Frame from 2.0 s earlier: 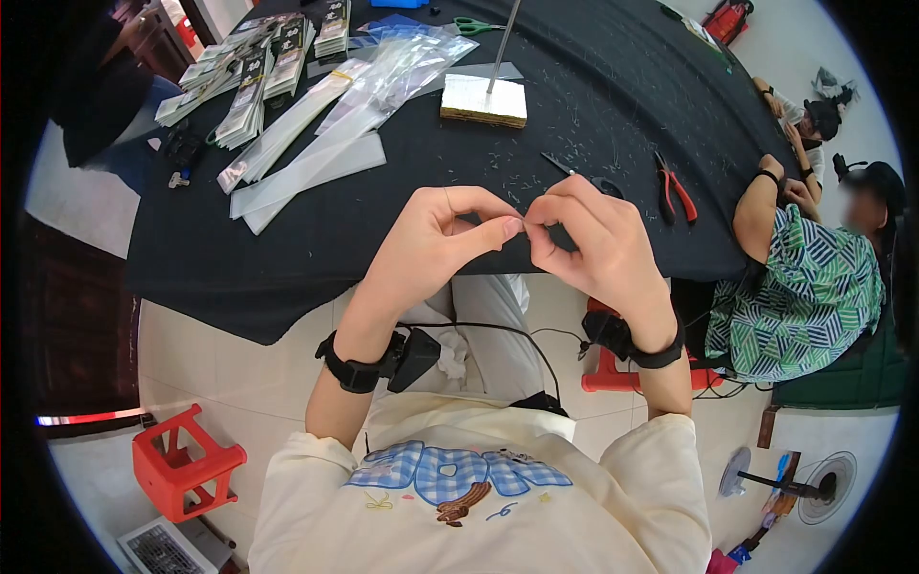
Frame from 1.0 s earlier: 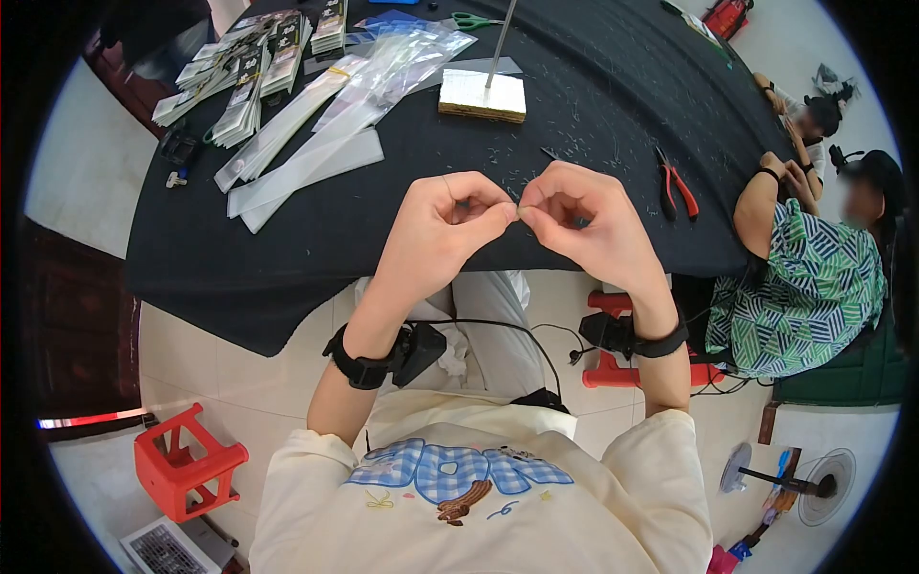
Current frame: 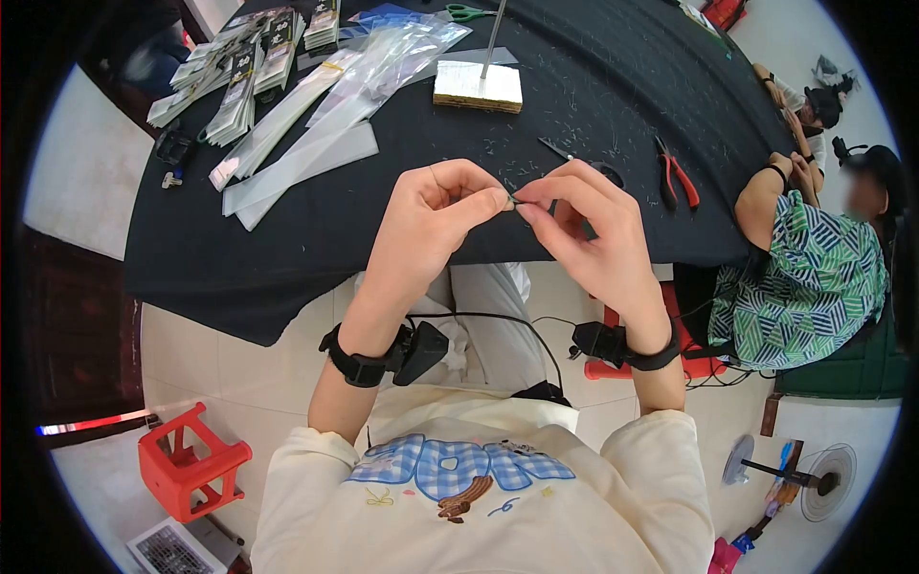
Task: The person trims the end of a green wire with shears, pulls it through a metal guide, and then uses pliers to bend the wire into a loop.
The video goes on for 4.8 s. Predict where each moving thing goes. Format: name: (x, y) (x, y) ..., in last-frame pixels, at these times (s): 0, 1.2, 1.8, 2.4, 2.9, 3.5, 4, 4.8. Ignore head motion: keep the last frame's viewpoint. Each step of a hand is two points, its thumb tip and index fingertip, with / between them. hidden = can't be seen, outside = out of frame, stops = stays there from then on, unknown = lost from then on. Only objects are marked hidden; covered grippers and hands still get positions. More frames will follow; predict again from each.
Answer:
thin green wire with small looped end: (513, 201) (521, 220) (524, 227) (522, 218) (525, 220) (522, 222) (524, 223) (507, 218)
left hand: (501, 192)/(503, 202) (506, 226)/(504, 222) (505, 231)/(505, 232) (502, 220)/(506, 219) (501, 225)/(503, 228) (498, 227)/(498, 228) (500, 236)/(504, 229) (493, 219)/(496, 221)
right hand: (530, 215)/(527, 196) (545, 230)/(543, 216) (539, 240)/(549, 228) (535, 233)/(543, 222) (538, 235)/(541, 222) (524, 234)/(530, 229) (526, 237)/(534, 229) (522, 248)/(526, 217)

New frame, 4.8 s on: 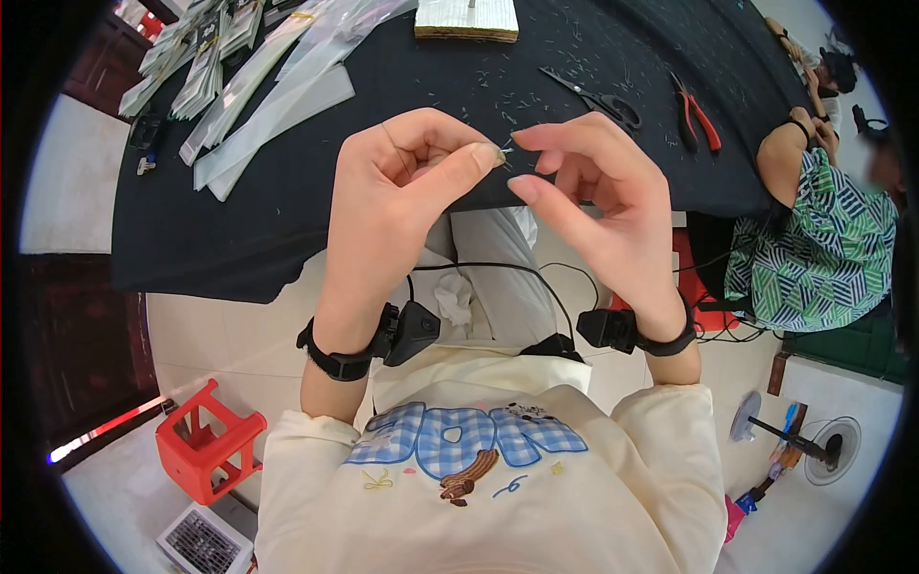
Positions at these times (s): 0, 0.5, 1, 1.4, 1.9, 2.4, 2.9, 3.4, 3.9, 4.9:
thin green wire with small looped end: (503, 154) (513, 174) (511, 187) (515, 184) (505, 140) (506, 134) (498, 124) (484, 97) (477, 99) (468, 103)
red and black pliers: (689, 109) (689, 109) (689, 109) (689, 109) (688, 99) (691, 103) (689, 98) (603, 126) (573, 136) (531, 175)
left hand: (484, 155)/(488, 158) (497, 167)/(499, 172) (501, 186)/(494, 191) (510, 186)/(501, 194) (490, 154)/(491, 158) (495, 148)/(497, 149) (487, 144)/(489, 145) (476, 116)/(478, 115) (475, 112)/(473, 112) (467, 119)/(465, 119)
right hand: (524, 190)/(527, 152) (533, 188)/(534, 174) (533, 197)/(537, 185) (535, 193)/(539, 180) (677, 121)/(679, 106) (697, 111)/(704, 110) (712, 119)/(701, 105) (609, 158)/(587, 145) (573, 169)/(545, 158) (566, 183)/(521, 196)

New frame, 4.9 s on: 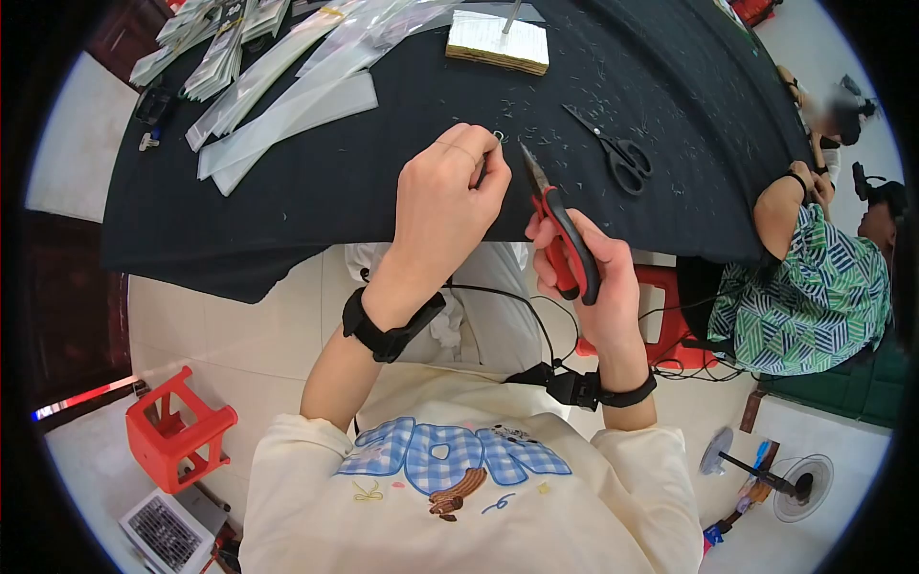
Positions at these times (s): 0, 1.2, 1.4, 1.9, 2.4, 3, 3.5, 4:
right hand: (585, 231)/(540, 238) (562, 235)/(532, 237) (565, 231)/(532, 237) (564, 217)/(527, 243) (556, 220)/(530, 248) (555, 220)/(526, 242) (561, 228)/(525, 241) (544, 228)/(530, 248)

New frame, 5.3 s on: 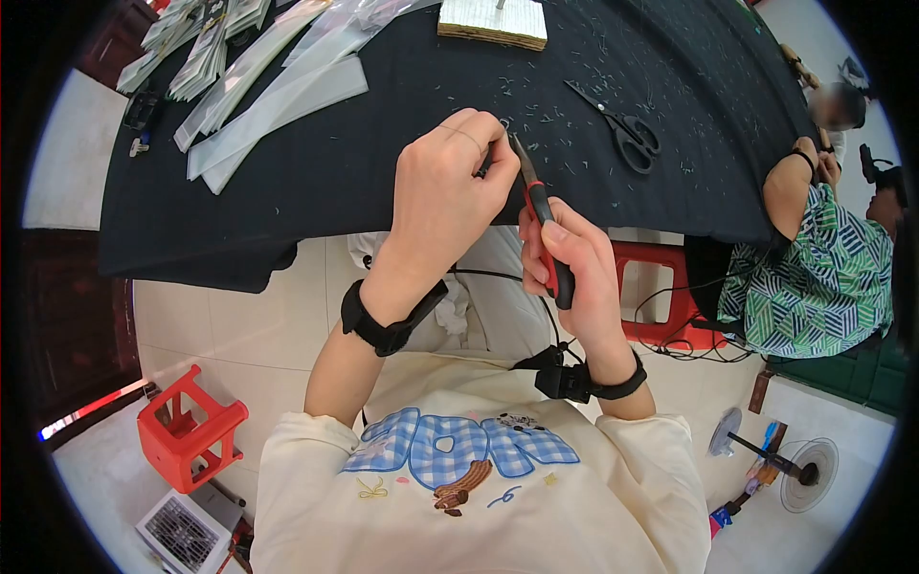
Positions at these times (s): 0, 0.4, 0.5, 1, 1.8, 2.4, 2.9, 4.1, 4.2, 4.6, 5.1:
red and black pliers: (541, 215) (546, 217) (551, 216) (553, 219) (544, 211) (541, 210) (542, 212) (564, 111) stops
right hand: (550, 223)/(533, 248) (559, 224)/(537, 242) (568, 230)/(541, 237) (561, 242)/(539, 240) (564, 217)/(532, 231) (556, 213)/(531, 237) (554, 214)/(528, 238) (532, 149)/(541, 124) (523, 149)/(532, 128) (524, 148)/(529, 136) (512, 151)/(522, 142)

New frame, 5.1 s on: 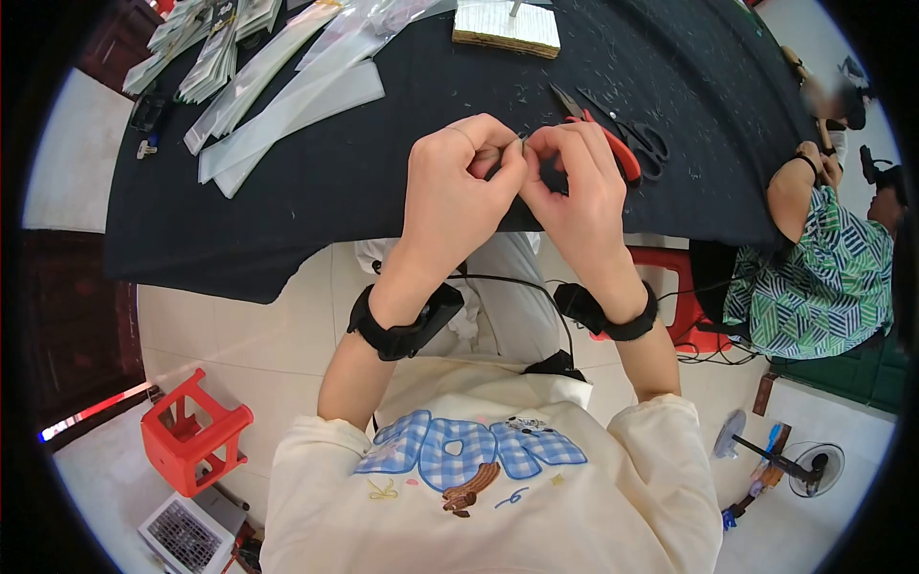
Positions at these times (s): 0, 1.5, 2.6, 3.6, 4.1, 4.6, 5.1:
thin green wire with small looped end: (523, 142) (535, 158) (519, 145) (515, 135) (502, 126) stops
black scissors: (629, 132) (629, 132) (628, 131) (623, 139) (587, 136) (522, 112) (522, 112)
left hand: (514, 147)/(511, 152) (522, 153)/(524, 159) (510, 149)/(510, 156) (507, 137)/(504, 148) (493, 127)/(495, 132) stops
right hand: (530, 158)/(541, 149) (556, 166)/(554, 149) (652, 153)/(654, 140) (656, 175)/(666, 118) (625, 164)/(617, 111) (542, 131)/(545, 124) (532, 107)/(536, 107)

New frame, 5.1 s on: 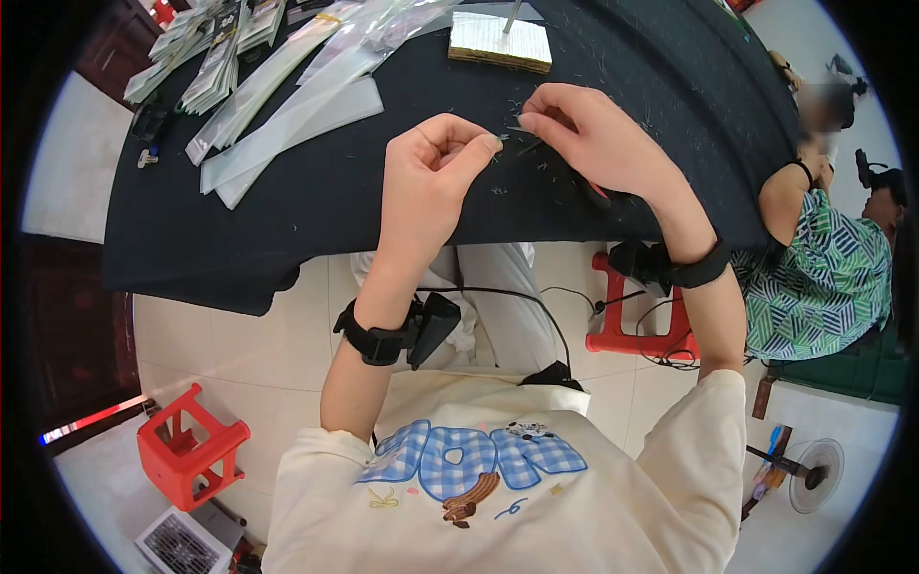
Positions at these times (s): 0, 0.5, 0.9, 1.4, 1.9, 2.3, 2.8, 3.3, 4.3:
thin green wire with small looped end: (501, 139) (498, 142) (501, 153) (503, 154) (505, 153) (506, 154) (498, 145) (499, 145) (507, 157)
black scissors: (528, 145) (528, 145) (572, 130) (578, 134) (576, 129) (575, 125) (592, 114) (573, 156) (577, 166)
left hand: (491, 140)/(492, 153) (489, 141)/(492, 145) (496, 148)/(500, 154) (496, 153)/(501, 155) (495, 148)/(499, 152) (497, 148)/(500, 153) (489, 144)/(493, 150) (493, 151)/(494, 156) (496, 160)/(497, 166)
right hand: (530, 123)/(533, 123) (589, 85)/(587, 85) (621, 145)/(593, 114) (609, 160)/(592, 116) (600, 167)/(592, 115) (596, 164)/(594, 115) (622, 168)/(632, 115) (594, 198)/(601, 141) (606, 193)/(607, 146)

